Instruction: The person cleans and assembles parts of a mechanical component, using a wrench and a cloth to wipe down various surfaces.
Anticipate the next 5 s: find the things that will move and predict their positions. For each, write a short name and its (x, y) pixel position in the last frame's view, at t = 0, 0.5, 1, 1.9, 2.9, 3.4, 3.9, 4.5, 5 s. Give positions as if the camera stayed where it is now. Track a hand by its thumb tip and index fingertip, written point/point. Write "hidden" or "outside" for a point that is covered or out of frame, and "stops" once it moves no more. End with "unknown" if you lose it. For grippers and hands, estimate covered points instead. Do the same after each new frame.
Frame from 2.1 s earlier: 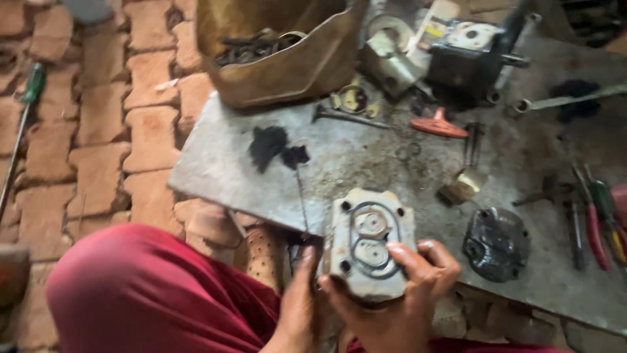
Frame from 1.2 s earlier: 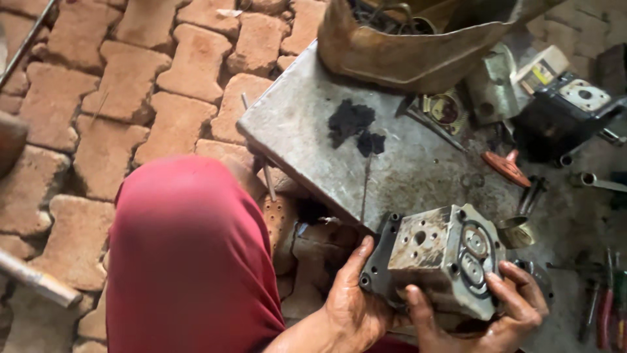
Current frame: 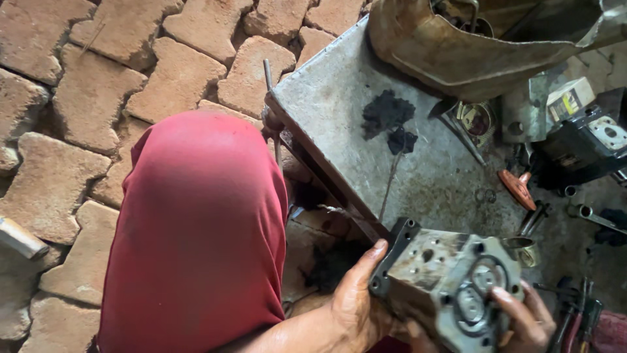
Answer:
metal gear pump body: (446, 284) (430, 282) (429, 283) (422, 290) (388, 300) (420, 282) (403, 275) (418, 285) (413, 284)
left hand: (375, 244)/(425, 271) (379, 245)/(422, 260) (378, 243)/(418, 254) (378, 247)/(413, 260) (368, 253)/(388, 259) (375, 246)/(406, 255) (380, 242)/(416, 258) (376, 249)/(414, 259) (381, 240)/(407, 248)
right hand: (421, 300)/(496, 274) (430, 304)/(487, 289) (391, 306)/(476, 286) (383, 328)/(489, 279) (432, 326)/(441, 315) (465, 290)/(470, 275) (428, 205)/(430, 191) (513, 231)/(522, 214) (523, 324)/(556, 324)

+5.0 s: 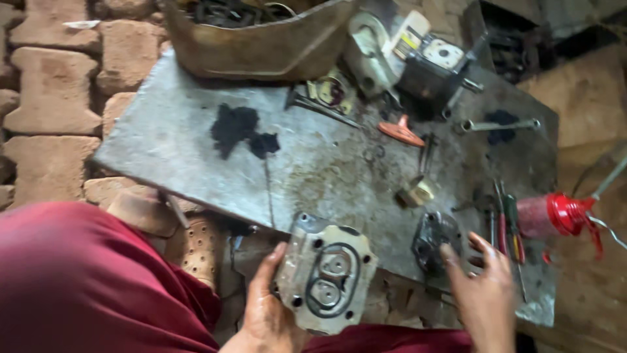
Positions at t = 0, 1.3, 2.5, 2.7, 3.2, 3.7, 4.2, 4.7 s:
dark pump cover plate: (437, 243) (438, 231) (471, 261) (468, 258) (475, 257) (466, 256) (448, 270) (404, 297)
right hand: (446, 253)/(474, 238) (419, 236)/(484, 222) (483, 257)/(491, 252) (500, 259)/(490, 251) (487, 252)/(487, 250) (487, 259)/(483, 251) (466, 291)/(472, 269) (391, 304)/(432, 279)

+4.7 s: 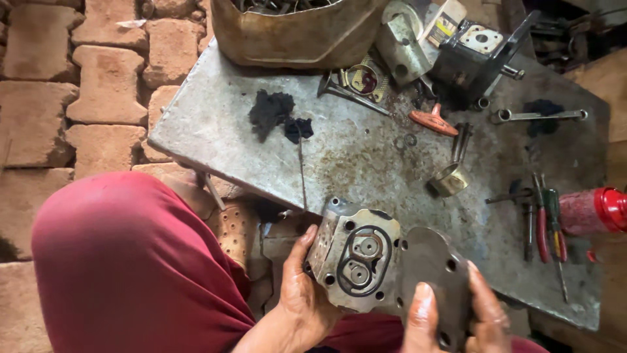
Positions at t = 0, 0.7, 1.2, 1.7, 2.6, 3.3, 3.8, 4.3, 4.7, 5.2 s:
metal gear pump body: (355, 258) (350, 248) (347, 245) (348, 245) (349, 243) (351, 245) (352, 257) (351, 261) (352, 256) (351, 255)
dark pump cover plate: (434, 286) (355, 262) (361, 254) (362, 254) (361, 249) (368, 251) (361, 269) (361, 270) (361, 265) (356, 263)
long steel bolt: (507, 197) (507, 197) (507, 197) (507, 197) (507, 197) (507, 197) (507, 197) (507, 197) (513, 192) (523, 208)
right hand: (421, 289)/(466, 266) (313, 260)/(356, 246) (323, 242)/(375, 212) (322, 247)/(367, 214) (317, 245)/(364, 209) (319, 254)/(373, 212) (485, 217)/(528, 195) (514, 215)/(531, 202) (519, 208)/(530, 204) (532, 214)/(546, 200)

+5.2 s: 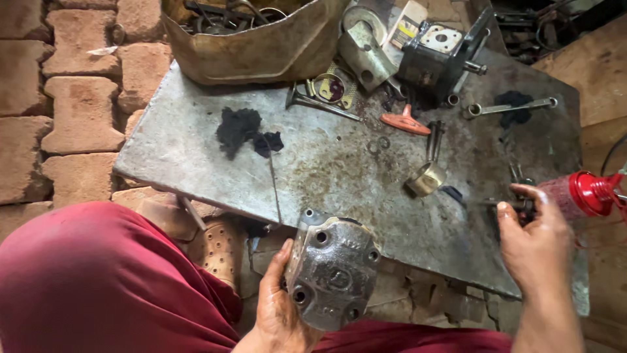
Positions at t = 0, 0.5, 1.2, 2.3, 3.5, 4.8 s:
long steel bolt: (495, 204) (461, 227) (413, 272) (393, 267) hidden (399, 244)
right hand: (505, 209)/(517, 194) (508, 234)/(536, 221) (453, 285)/(462, 259) (431, 292)/(427, 274) (373, 265)/(367, 220) (380, 269)/(380, 250)

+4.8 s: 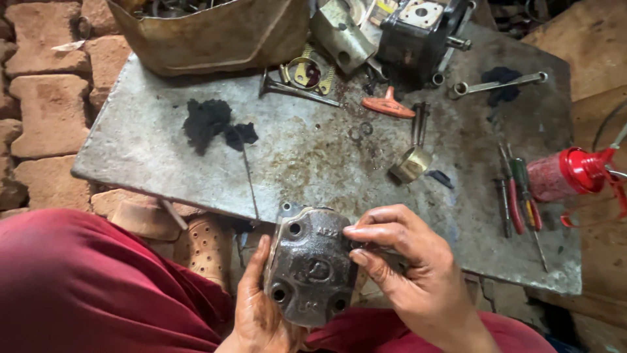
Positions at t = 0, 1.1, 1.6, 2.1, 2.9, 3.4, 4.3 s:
metal gear pump body: (310, 261) (308, 262) (305, 265) (308, 264) (307, 255) (308, 254) (292, 254)
dark pump cover plate: (315, 268) (316, 269) (313, 272) (317, 270) (313, 262) (330, 251) (323, 236)
long steel bolt: (354, 238) (353, 241) (349, 244) (352, 244) (352, 234) (358, 224) hidden
long steel bolt: (504, 208) (504, 208) (504, 208) (504, 208) (508, 190) (478, 208) (258, 278)
left hand: (264, 239)/(301, 235) (264, 243)/(303, 236) (263, 243)/(303, 236) (265, 245)/(301, 237) (260, 241)/(301, 239) (252, 248)/(307, 237) (245, 250)/(299, 240)
right hand: (352, 260)/(351, 240) (350, 261)/(350, 242) (355, 266)/(361, 243) (343, 260)/(342, 238) (495, 189)/(514, 180) (485, 218)/(508, 186) (273, 286)/(271, 276)

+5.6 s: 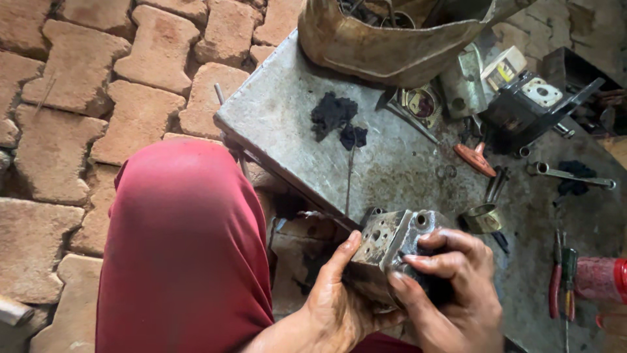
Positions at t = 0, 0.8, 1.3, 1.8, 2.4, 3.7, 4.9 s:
metal gear pump body: (388, 255) (390, 256) (387, 255) (388, 254) (390, 258) (406, 260) (402, 260)
dark pump cover plate: (423, 255) (427, 253) (424, 253) (423, 251) (426, 253) (448, 287) (442, 282)
long steel bolt: (400, 263) (398, 264) (400, 269) (405, 263) (403, 271) (432, 309) hidden
left hand: (349, 236)/(394, 250) (352, 235)/(395, 251) (350, 237)/(396, 247) (352, 235)/(399, 253) (351, 238)/(393, 250) (395, 258)/(369, 234) (391, 259)/(369, 234)
right hand: (391, 276)/(413, 259) (387, 275)/(416, 260) (392, 283)/(409, 261) (383, 265)/(412, 265) (393, 280)/(413, 267) (417, 321)/(424, 307) (412, 305)/(408, 309)

